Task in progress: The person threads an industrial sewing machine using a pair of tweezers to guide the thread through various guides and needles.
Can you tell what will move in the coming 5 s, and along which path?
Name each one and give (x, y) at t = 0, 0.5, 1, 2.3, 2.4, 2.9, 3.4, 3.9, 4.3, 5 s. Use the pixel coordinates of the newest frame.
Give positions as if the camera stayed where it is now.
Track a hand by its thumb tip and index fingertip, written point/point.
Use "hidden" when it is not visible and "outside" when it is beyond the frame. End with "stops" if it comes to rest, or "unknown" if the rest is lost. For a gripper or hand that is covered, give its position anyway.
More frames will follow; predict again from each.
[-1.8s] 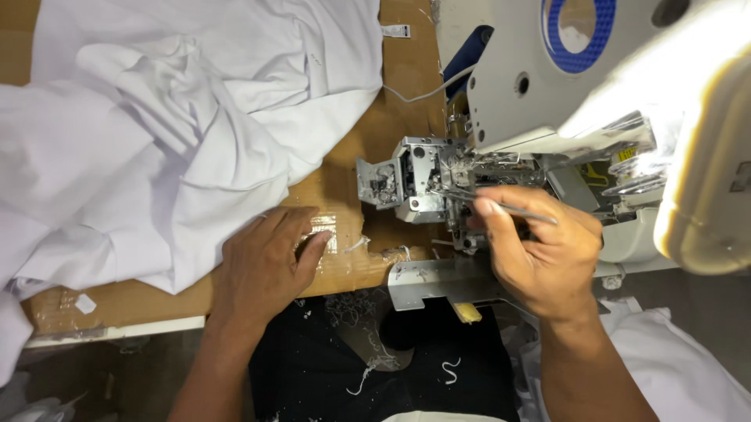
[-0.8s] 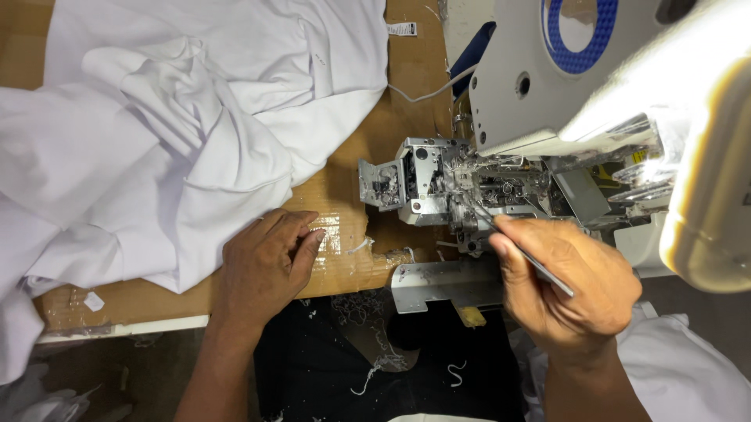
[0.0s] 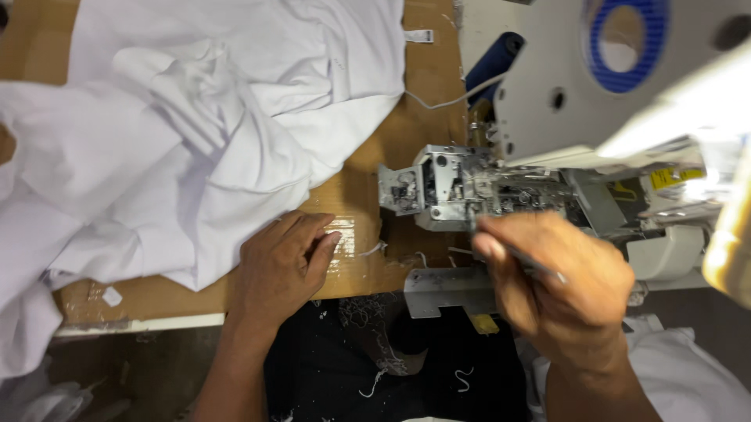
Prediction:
metal tweezers: (516, 251) (456, 198) (526, 227) (469, 196) (471, 193) (530, 238) (479, 223) (476, 225) (502, 205) (498, 258)
left hand: (334, 234)/(333, 220) (332, 238)/(329, 223) (334, 241)/(329, 229) (312, 239)/(306, 227) (314, 238)/(307, 224) (315, 241)/(307, 222) (319, 241)/(306, 224) (317, 241)/(307, 228) (318, 243)/(311, 233) (316, 242)/(313, 232)
right hand: (489, 237)/(488, 227) (436, 202)/(443, 194) (488, 217)/(486, 220) (448, 196)/(457, 190) (447, 200)/(453, 194) (501, 238)/(495, 226) (458, 214)/(464, 202) (455, 221)/(452, 205) (475, 195)/(494, 229) (459, 247)/(462, 259)

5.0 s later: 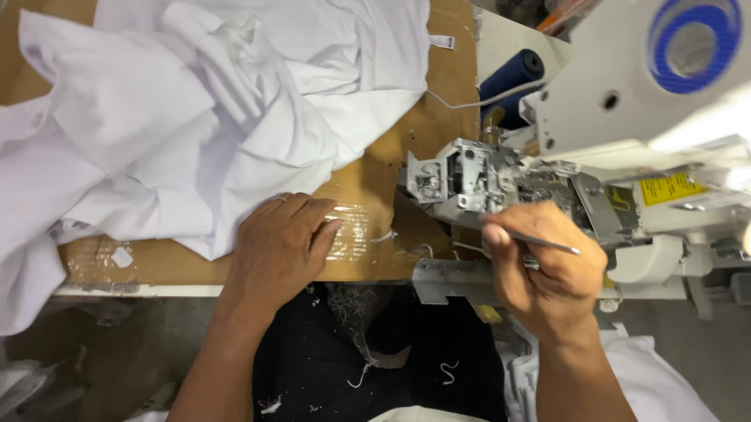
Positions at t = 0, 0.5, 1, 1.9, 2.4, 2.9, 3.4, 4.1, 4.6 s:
metal tweezers: (526, 238) (634, 287) (573, 215) (574, 222) (554, 212) (572, 220) (592, 231) (622, 250) (590, 299)
left hand: (334, 221)/(330, 211) (338, 222)/(338, 209) (328, 214)/(325, 206) (321, 215)/(319, 201) (316, 215)/(308, 200) (321, 215)/(316, 200) (326, 216)/(322, 208) (335, 226)/(330, 207) (406, 322)/(408, 309)
right hand: (490, 226)/(490, 238) (605, 273)/(607, 268) (572, 223)/(578, 221) (582, 236)/(582, 233) (557, 216)/(559, 218) (567, 225)/(577, 218) (590, 231)/(595, 234) (628, 257)/(615, 265) (601, 315)/(592, 301)

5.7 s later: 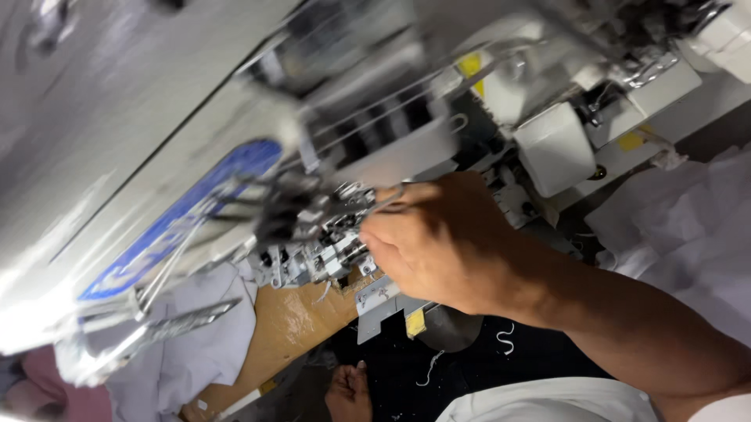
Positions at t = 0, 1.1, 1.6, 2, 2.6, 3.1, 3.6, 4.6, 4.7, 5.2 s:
metal tweezers: (366, 211) hidden (344, 220) (365, 229) (395, 241) (416, 226) (420, 244) (402, 317) (406, 365) (452, 388)
white sewing thread: hidden hidden hidden hidden hidden hidden hidden (348, 312) (335, 340) (321, 328)
left hand: (359, 364)/(357, 386) (356, 366)/(356, 380) (362, 358)/(359, 383) (362, 359)/(362, 382) (361, 364)/(362, 381) (363, 365)/(363, 381) (363, 367)/(364, 386) (356, 368)/(331, 353) (345, 363)/(325, 342) (301, 388)/(306, 378)
right hand: (376, 223)/(404, 254) (416, 262)/(429, 273) (358, 220)/(361, 243) (378, 222)/(381, 241) (392, 249)/(387, 232) (431, 233)/(429, 227) (388, 216)/(425, 248) (416, 326)/(418, 325) (422, 370)/(419, 366) (483, 408)/(470, 376)

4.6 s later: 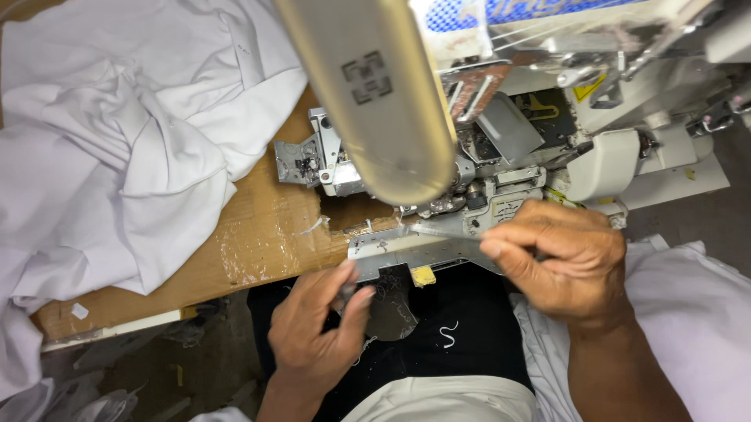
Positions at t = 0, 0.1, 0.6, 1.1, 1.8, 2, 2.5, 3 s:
metal tweezers: (469, 238) (468, 279) (493, 314) (459, 319) (507, 344) (533, 381) (500, 222) (520, 209)
white sewing thread: (406, 223) (400, 239) (362, 233) (397, 294) (454, 271) (434, 261) (400, 266) (445, 266)
left hand: (366, 292)/(348, 268) (401, 265)/(393, 236) (324, 287)/(326, 280) (365, 416)/(369, 421) (427, 351)/(469, 331) (446, 327)/(454, 308) (397, 291)/(390, 282) (412, 293)/(406, 281)
right hand: (486, 247)/(483, 249) (490, 283)/(482, 282) (529, 330)/(509, 309) (464, 347)/(457, 342) (467, 339)/(461, 340) (476, 332)/(463, 339) (418, 247)/(414, 247) (507, 227)/(507, 189)

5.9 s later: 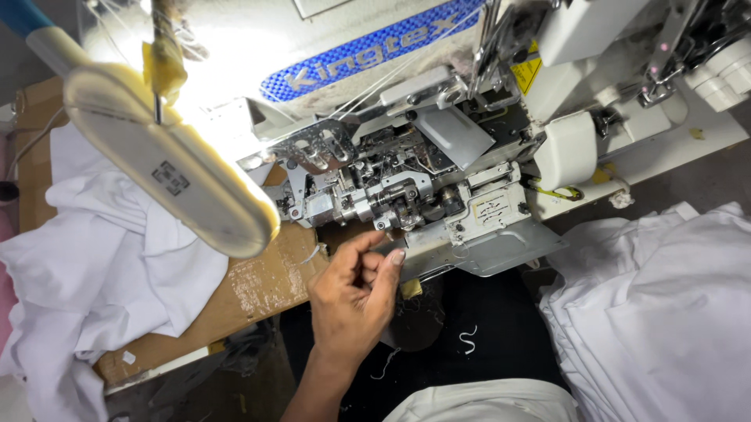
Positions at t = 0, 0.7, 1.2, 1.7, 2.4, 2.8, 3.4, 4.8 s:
metal tweezers: hidden hidden (417, 315) (470, 341) (445, 192) (444, 207) (404, 248) (381, 252)
white sewing thread: hidden hidden (423, 250) (411, 254) (375, 249) (370, 244) (365, 237) (353, 241)
left hand: (397, 256)/(384, 235) (397, 224)/(395, 220) (458, 339)/(458, 339) (396, 296)/(427, 261) (361, 266)/(362, 264) (344, 252)/(358, 263) (346, 247)/(360, 266) (334, 256)/(352, 267)

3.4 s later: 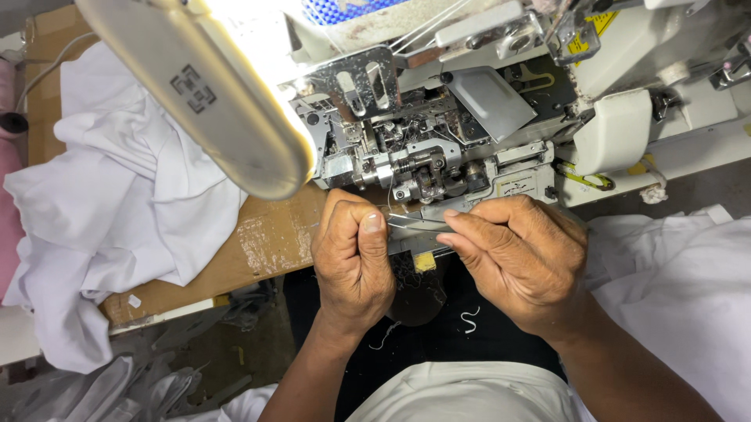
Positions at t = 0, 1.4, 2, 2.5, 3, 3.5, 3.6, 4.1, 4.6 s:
metal tweezers: (432, 222) (407, 223) (451, 150) (436, 127) (438, 127) (441, 127) (441, 127) (442, 141) (438, 181)
white sewing thread: (391, 205) (377, 208) (414, 171) (409, 159) (423, 131) (421, 144) (421, 146) (419, 160) (404, 186)
left hand: (370, 213)/(382, 236) (355, 222)/(372, 236) (282, 211)/(288, 206) (271, 197)/(276, 206) (274, 204)/(275, 204) (277, 206)/(277, 208) (276, 205)/(276, 209) (268, 198)/(258, 192) (398, 188)/(399, 187)
right hand: (446, 234)/(448, 215) (419, 229)/(420, 220) (458, 147)/(463, 149) (443, 123)/(446, 126) (448, 121)/(452, 125) (444, 122)/(452, 124) (440, 122)/(449, 122) (441, 139)/(452, 138) (444, 178)/(454, 175)

